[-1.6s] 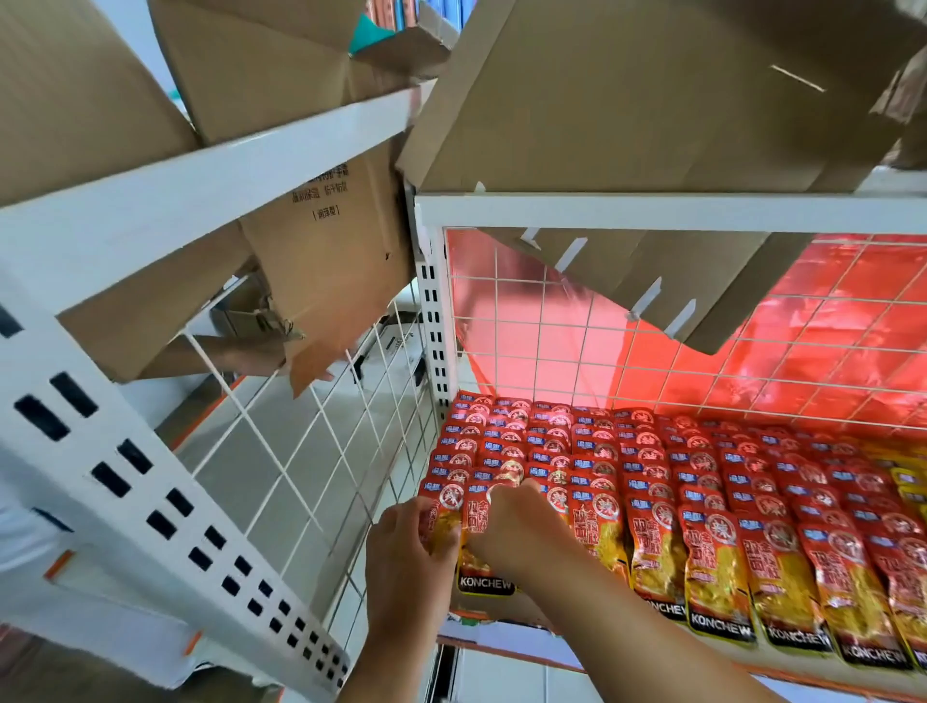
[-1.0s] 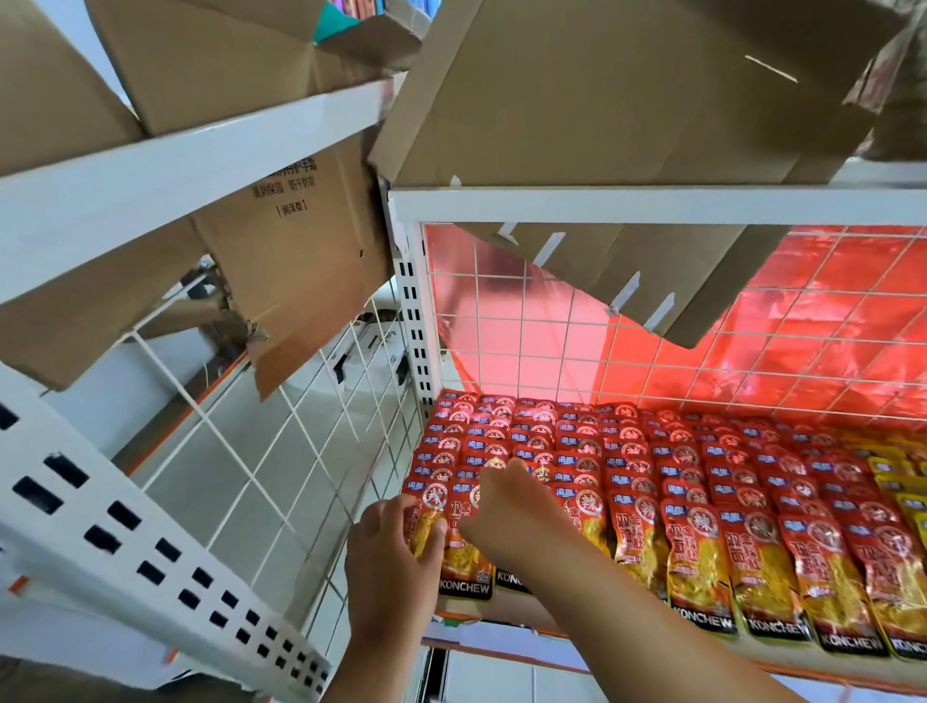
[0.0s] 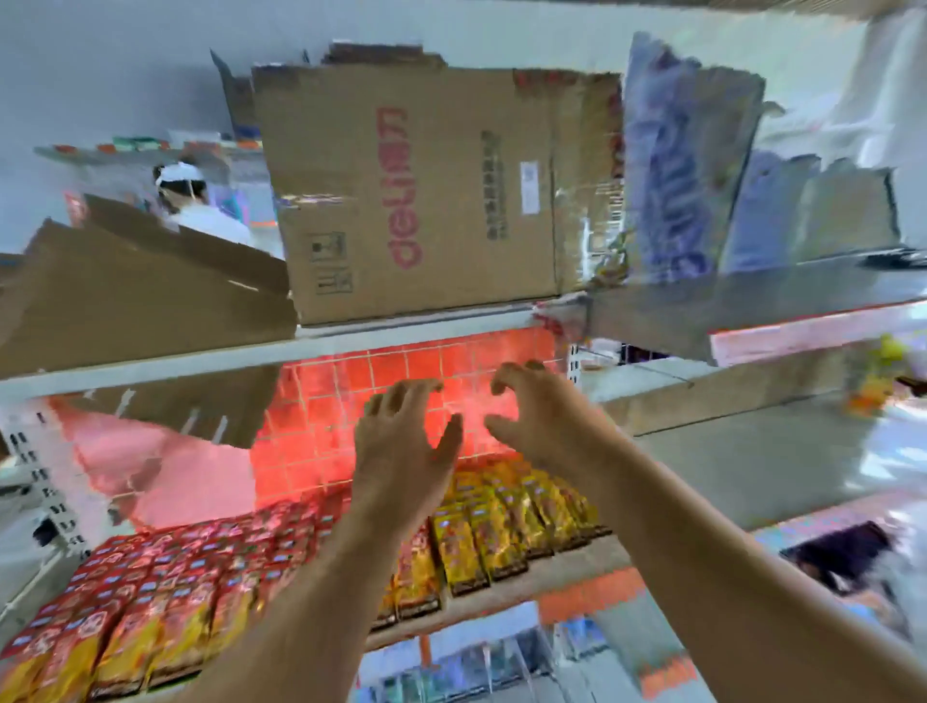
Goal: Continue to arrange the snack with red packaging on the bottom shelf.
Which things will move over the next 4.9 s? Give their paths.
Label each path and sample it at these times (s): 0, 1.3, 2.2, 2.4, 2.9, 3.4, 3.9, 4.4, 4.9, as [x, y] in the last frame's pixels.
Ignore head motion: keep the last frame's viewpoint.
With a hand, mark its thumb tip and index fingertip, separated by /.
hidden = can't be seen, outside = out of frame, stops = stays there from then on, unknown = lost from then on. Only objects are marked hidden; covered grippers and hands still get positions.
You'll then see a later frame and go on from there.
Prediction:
red snack packet: hidden hidden hidden outside outside outside outside outside [903, 282]
left hand: [453, 416]/[440, 390] outside outside outside outside outside outside [921, 260]/outside outside
right hand: [481, 419]/[490, 388] outside outside outside outside outside outside outside outside

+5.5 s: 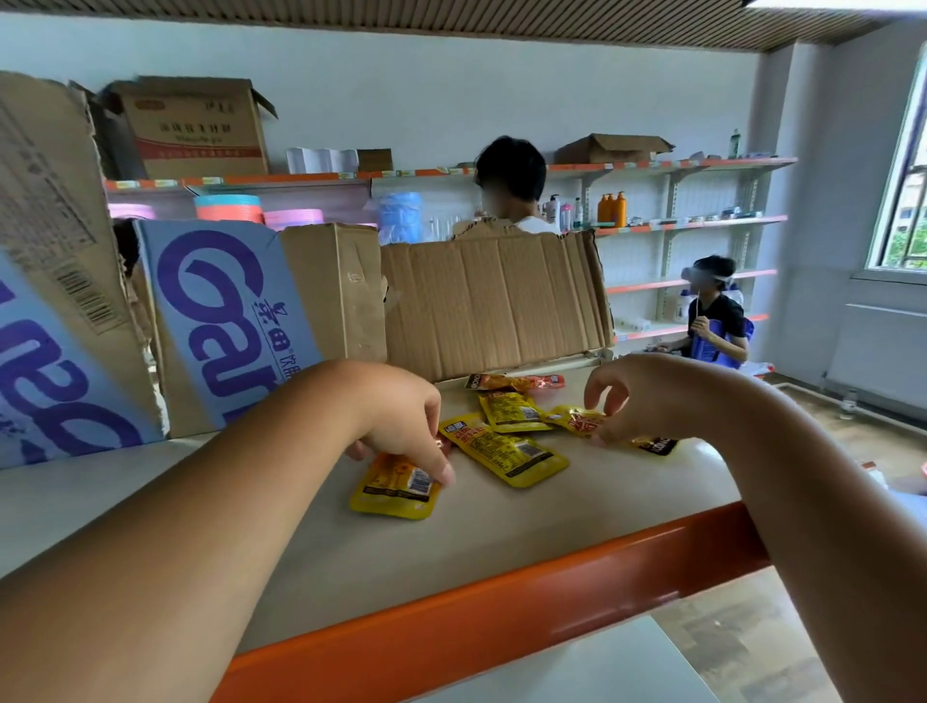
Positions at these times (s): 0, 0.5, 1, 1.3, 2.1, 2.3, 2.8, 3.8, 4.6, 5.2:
red snack packet: [398, 483] [369, 476] [313, 463] outside hidden hidden hidden hidden hidden hidden
yellow snack packet: [611, 429] [609, 441] [533, 451] outside hidden hidden hidden hidden hidden outside
left hand: [451, 477]/[435, 440] [426, 476]/[441, 411] [344, 483]/[347, 429] outside unknown
right hand: [586, 442]/[582, 409] [591, 448]/[590, 415] [555, 443]/[580, 422] [228, 497]/[240, 476] unknown

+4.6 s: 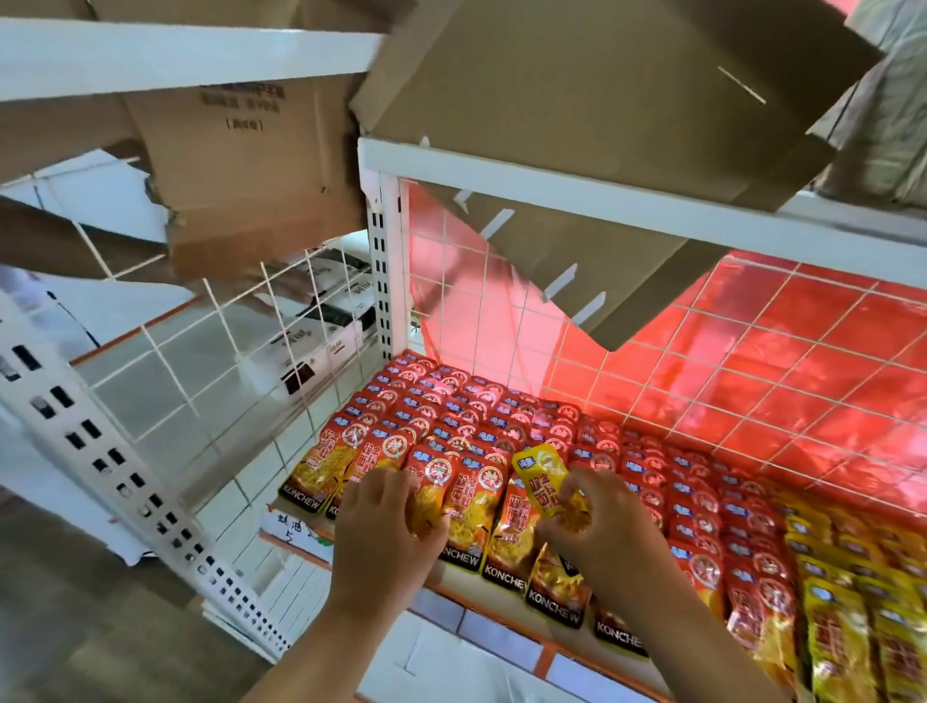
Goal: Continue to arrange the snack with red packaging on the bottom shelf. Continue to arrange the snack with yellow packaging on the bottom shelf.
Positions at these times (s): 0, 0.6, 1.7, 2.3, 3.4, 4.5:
yellow snack packet: [552, 488] [739, 564] outside outside outside outside
left hand: [444, 520]/[414, 492] [624, 548]/[607, 510] outside outside outside outside
right hand: [536, 521]/[560, 508] [681, 577]/[715, 570] outside outside outside outside

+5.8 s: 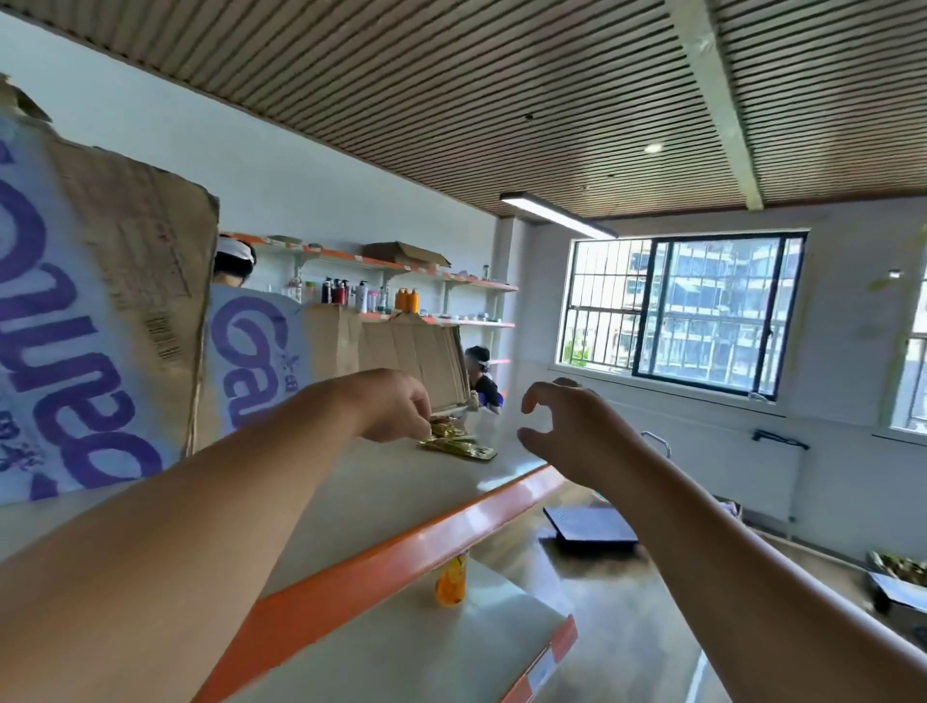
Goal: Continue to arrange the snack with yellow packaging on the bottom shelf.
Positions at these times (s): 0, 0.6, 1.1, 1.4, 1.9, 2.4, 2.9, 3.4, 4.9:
yellow snack packet: [458, 448] [458, 448] [459, 455] [437, 435] [387, 442] [386, 454] [381, 453] [383, 462] hidden
red snack packet: hidden [456, 411] [427, 413] [420, 419] [417, 436] [419, 440] [439, 437] [453, 438] hidden
left hand: [428, 429]/[433, 421] [438, 413]/[421, 417] [443, 438]/[414, 437] [398, 415]/[407, 418] [412, 399]/[398, 405] [402, 455]/[384, 436] [393, 454]/[376, 440] [406, 459]/[381, 449] unknown
right hand: [516, 427]/[518, 400] [468, 413]/[473, 404] [437, 423]/[435, 417] [437, 436]/[416, 420] [432, 437]/[414, 434] [451, 426]/[418, 436] [430, 441]/[439, 429] [453, 453]/[444, 433] unknown

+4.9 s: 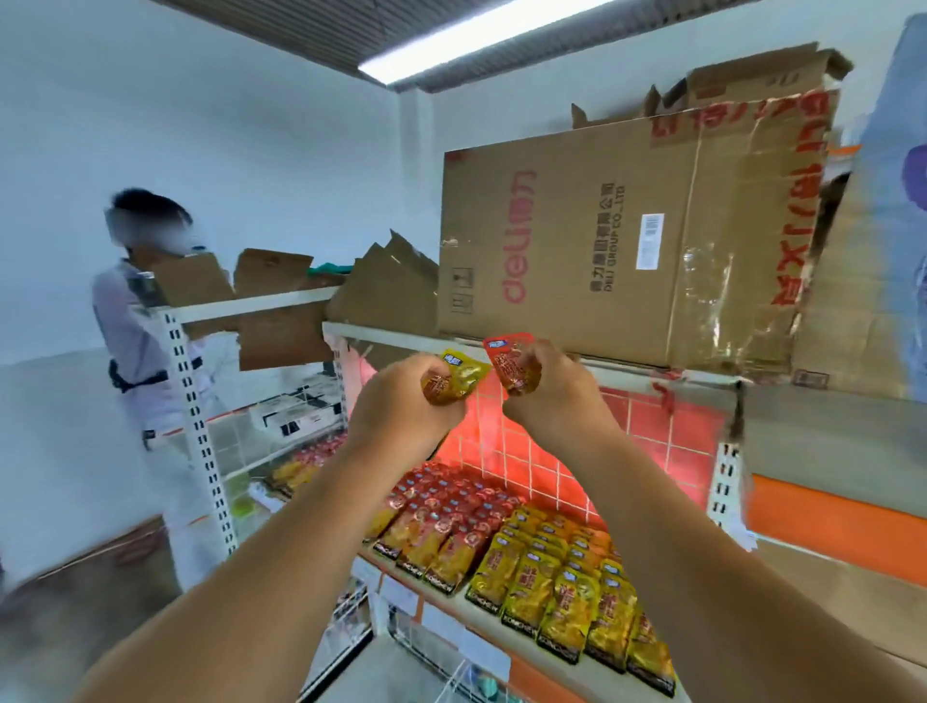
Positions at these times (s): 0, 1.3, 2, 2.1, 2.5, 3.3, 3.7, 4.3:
yellow snack packet: [455, 378] [482, 489] [590, 610] [597, 618] [591, 611] [629, 640] [580, 616] [610, 637]
red snack packet: [513, 364] [516, 463] [621, 591] [629, 598] [622, 603] [660, 646] [636, 616] [439, 518]
left hand: [467, 400]/[454, 375] [484, 484]/[480, 460] [578, 602]/[580, 575] [587, 608]/[587, 581] [583, 602]/[584, 578] [631, 628]/[625, 596] [585, 592]/[584, 574] [407, 533]/[413, 510]
right hand: [509, 408]/[515, 370] [513, 498]/[523, 478] [606, 629]/[624, 599] [618, 640]/[633, 608] [605, 638]/[629, 606] [652, 691]/[667, 654] [621, 655]/[642, 619] [433, 553]/[445, 528]

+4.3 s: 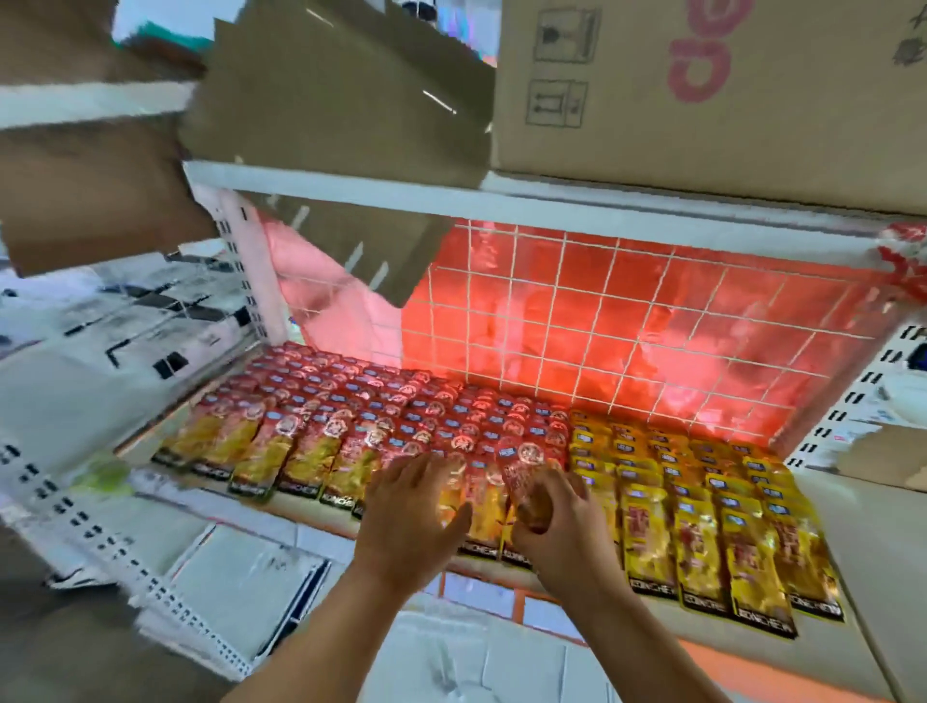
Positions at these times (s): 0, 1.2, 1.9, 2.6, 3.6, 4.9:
red snack packet: [527, 484] [284, 445] [279, 457] [235, 467] hidden hidden
left hand: [465, 507]/[453, 467] [268, 469]/[269, 477] [257, 478]/[270, 464] [313, 377]/[337, 352] unknown
right hand: [517, 529]/[522, 489] [283, 477]/[291, 460] [287, 482]/[301, 448] [331, 372]/[349, 347] unknown

